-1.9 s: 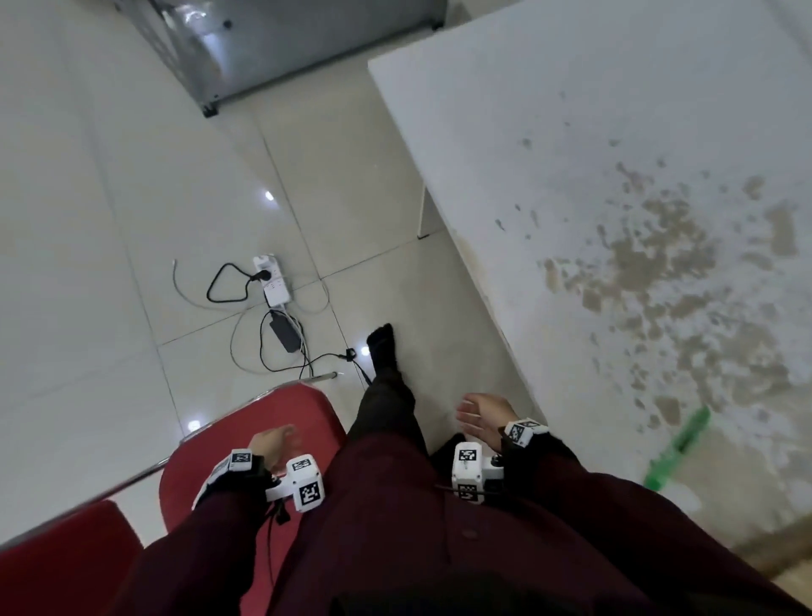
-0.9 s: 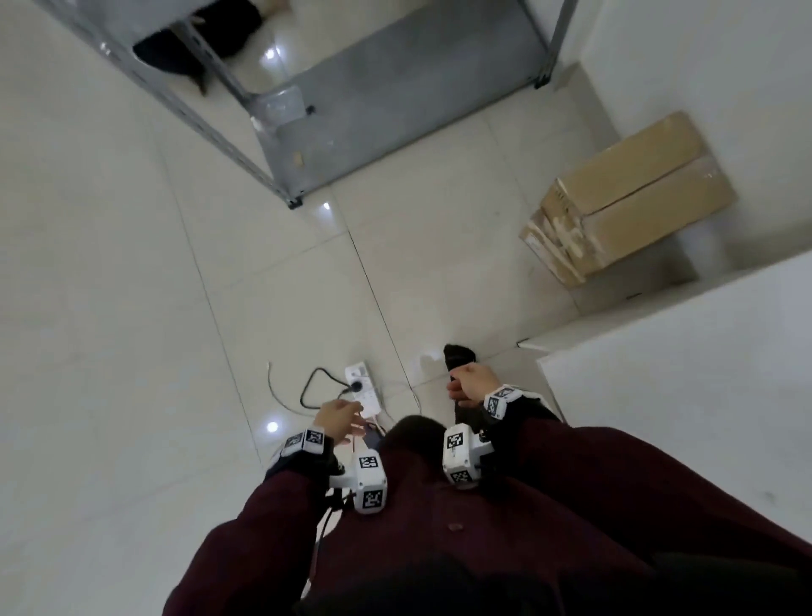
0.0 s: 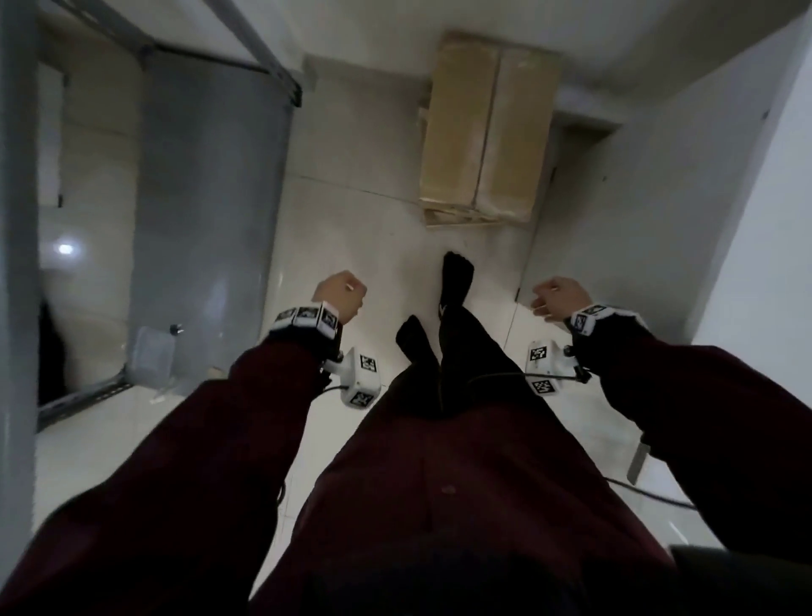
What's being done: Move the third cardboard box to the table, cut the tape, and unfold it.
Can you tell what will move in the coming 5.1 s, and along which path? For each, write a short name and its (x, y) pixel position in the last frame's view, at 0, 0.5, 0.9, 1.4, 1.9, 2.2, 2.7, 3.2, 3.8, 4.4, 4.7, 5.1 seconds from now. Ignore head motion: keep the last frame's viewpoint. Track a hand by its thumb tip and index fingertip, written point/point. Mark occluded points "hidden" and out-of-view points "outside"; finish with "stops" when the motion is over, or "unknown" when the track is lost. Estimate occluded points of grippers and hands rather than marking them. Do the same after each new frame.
brown Pico cardboard box: (488, 130) (488, 130) (481, 165) (469, 155) (504, 187) outside outside outside outside outside outside outside
left hand: (362, 289)/(362, 295) (416, 202)/(415, 208) unknown
right hand: (539, 290)/(534, 299) (546, 208)/(549, 213) (513, 182)/(536, 189) (514, 214)/(530, 219) (619, 258)/(609, 251) outside outside outside outside outside unknown

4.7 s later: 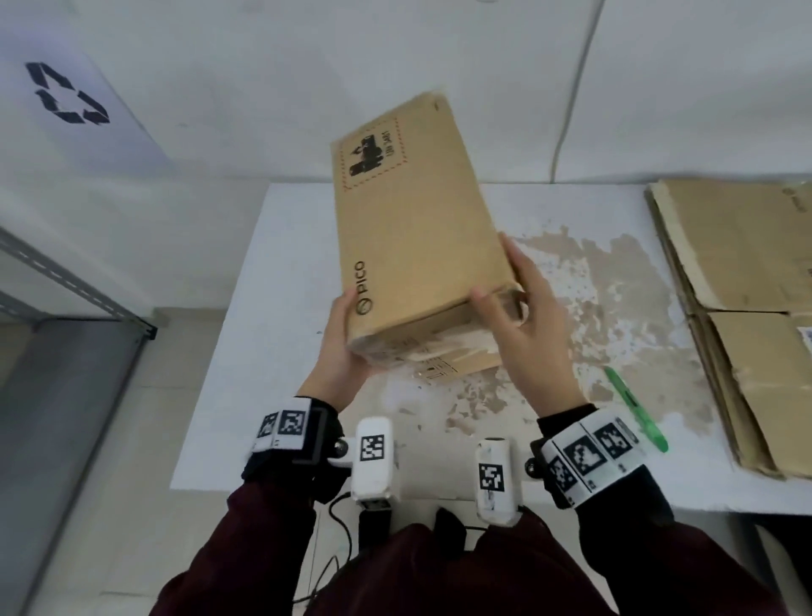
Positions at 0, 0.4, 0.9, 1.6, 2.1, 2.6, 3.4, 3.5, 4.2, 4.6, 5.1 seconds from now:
brown Pico cardboard box: (421, 235) (366, 252) (348, 279) (352, 288) (338, 286) (320, 284) (326, 286) (328, 287) (345, 294) stops
green utility knife: (637, 409) (637, 409) (637, 409) (573, 366) (374, 254) (328, 192) (345, 265) (350, 287) (383, 359) (402, 373) (402, 373)
left hand: (365, 291)/(390, 291) (274, 334)/(285, 333) (385, 298)/(375, 281) (384, 316)/(375, 293) (323, 324)/(322, 298) (310, 329)/(313, 299) (311, 321)/(313, 297) (309, 322)/(313, 296) (331, 328)/(336, 309) (352, 339)/(358, 332) (365, 325)/(364, 331)
right hand: (470, 282)/(503, 230) (360, 346)/(353, 277) (392, 354)/(384, 329) (573, 377)/(575, 366) (381, 261)/(374, 248) (342, 197)/(342, 198) (360, 258)/(354, 260) (369, 283)/(358, 283) (407, 363)/(389, 356) (413, 378)/(394, 352) (410, 378)/(390, 355)

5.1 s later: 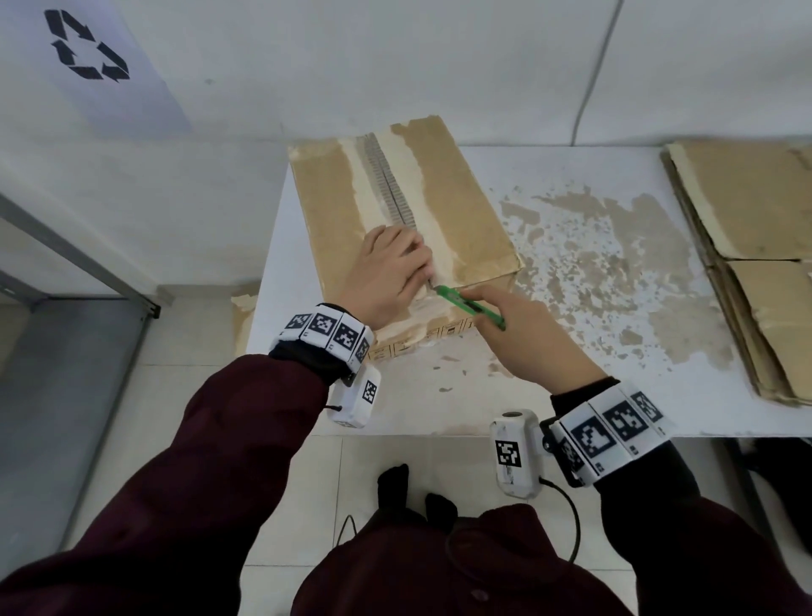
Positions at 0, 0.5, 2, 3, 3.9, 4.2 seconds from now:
brown Pico cardboard box: (402, 235) (400, 232) (407, 230) (413, 233) (447, 250) (444, 254)
green utility knife: (471, 306) (464, 306) (475, 304) (548, 298) (585, 352) (585, 352)
left hand: (428, 265)/(422, 275) (420, 257)/(413, 270) (444, 252)/(436, 270) (452, 252)/(429, 258) (356, 238)/(365, 218) (495, 264)/(468, 227)
right hand: (478, 311)/(455, 292) (469, 310)/(449, 298) (492, 307)/(465, 289) (563, 316)/(559, 314) (596, 243)/(594, 229) (563, 268)/(568, 256)

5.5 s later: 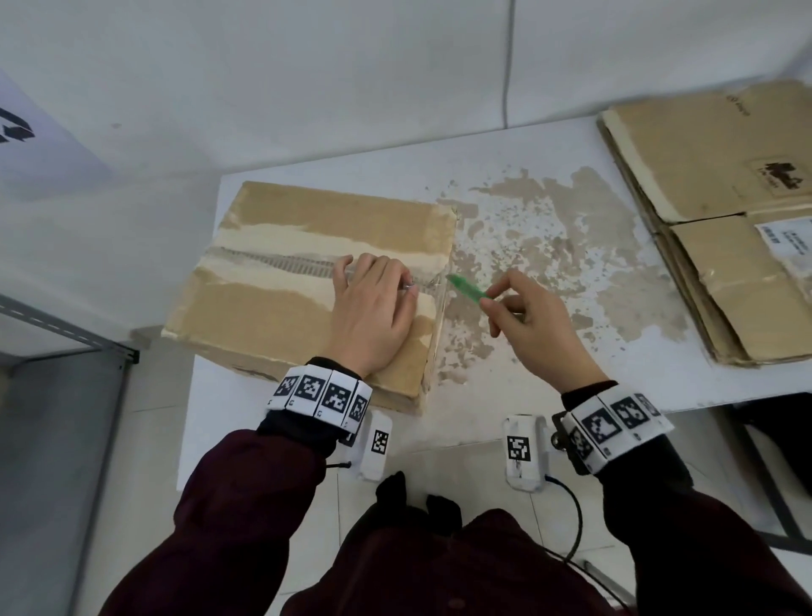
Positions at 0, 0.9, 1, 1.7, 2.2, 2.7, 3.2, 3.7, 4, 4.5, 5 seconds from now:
brown Pico cardboard box: (317, 290) (318, 292) (317, 294) (314, 294) (315, 293) (317, 292) (318, 294) (316, 291) (313, 293) (342, 285) (309, 307)
green utility knife: (475, 293) (453, 323) (466, 308) (468, 302) (458, 292) (500, 274) (543, 331) (546, 353) (550, 371) stops
left hand: (409, 282)/(404, 290) (411, 269)/(405, 278) (416, 276)/(406, 287) (400, 293)/(408, 282) (399, 297)/(408, 265) (402, 293)/(407, 252) (409, 293)/(408, 274) (415, 294)/(409, 276) (430, 298)/(412, 279) (430, 310)/(385, 278) (316, 360)/(282, 349)
right hand: (486, 297)/(489, 304) (458, 320)/(461, 330) (485, 302)/(471, 303) (471, 294)/(462, 286) (462, 285)/(455, 277) (507, 271)/(499, 269) (533, 348)/(546, 342) (506, 308)/(522, 286) (416, 284)/(414, 244) (438, 264)/(454, 261) (406, 272)/(427, 264)

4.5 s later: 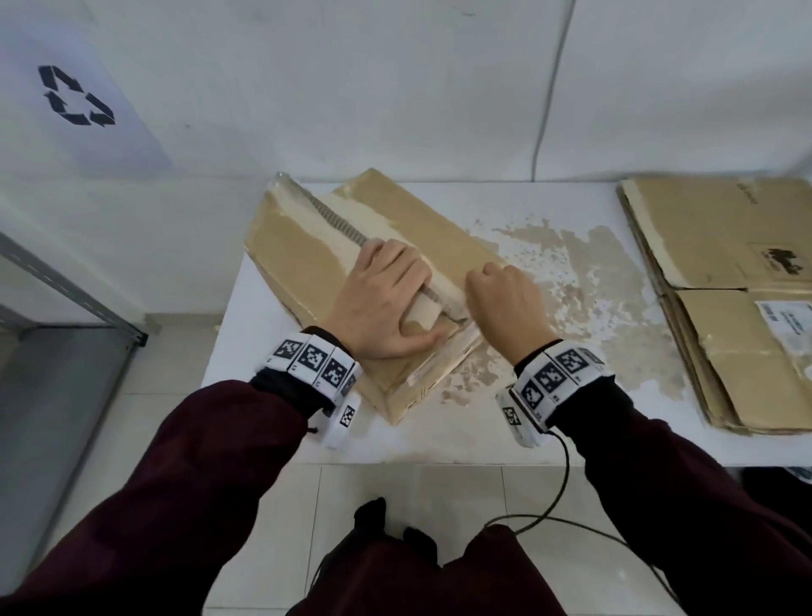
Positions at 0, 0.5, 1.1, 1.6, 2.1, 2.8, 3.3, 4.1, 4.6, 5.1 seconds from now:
brown Pico cardboard box: (374, 290) (342, 303) (369, 295) (369, 283) (394, 309) (381, 293) (400, 288) (347, 236) (350, 267) (364, 265)
left hand: (453, 321)/(414, 289) (345, 348)/(313, 337) (372, 359)/(332, 310) (345, 358)/(314, 312) (375, 282)/(361, 280) (355, 206)/(332, 144) (323, 199)/(331, 206) (451, 252)/(432, 222) (409, 337)/(408, 257) (374, 314)/(360, 244)
right hand: (461, 286)/(476, 286) (433, 287)/(452, 285) (507, 266)/(506, 298) (399, 265)/(404, 267) (515, 387)/(502, 361) (495, 307)/(509, 318) (508, 297)/(508, 285) (423, 316)/(406, 281) (462, 273)/(459, 291) (473, 197)/(493, 176)

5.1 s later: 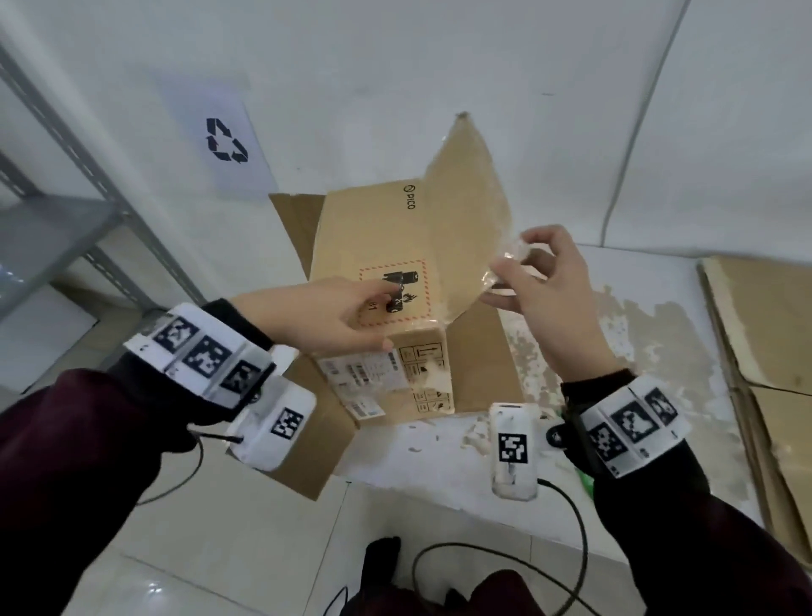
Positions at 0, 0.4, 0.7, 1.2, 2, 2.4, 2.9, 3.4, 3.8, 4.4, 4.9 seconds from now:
brown Pico cardboard box: (393, 298) (365, 315) (366, 312) (394, 319) (414, 336) (411, 336) (414, 339) (416, 346) (418, 346) (419, 346) (497, 324)
left hand: (394, 342)/(399, 281) (415, 310)/(416, 350) (400, 321)/(400, 367) (460, 287)/(447, 287) (429, 401)/(415, 341) (397, 414)/(391, 345) (431, 328)/(423, 278) (432, 333)/(429, 282) (397, 308)/(383, 277) (379, 318)/(336, 301) (406, 278)/(383, 286)
right hand: (495, 255)/(514, 239) (454, 292)/(438, 284) (434, 349)/(431, 324) (491, 374)/(488, 381) (488, 396)/(515, 375) (418, 389)/(439, 363) (419, 390)/(440, 367) (438, 300)/(454, 281) (454, 305)/(459, 283) (512, 341)/(533, 353) (624, 308)/(619, 322)

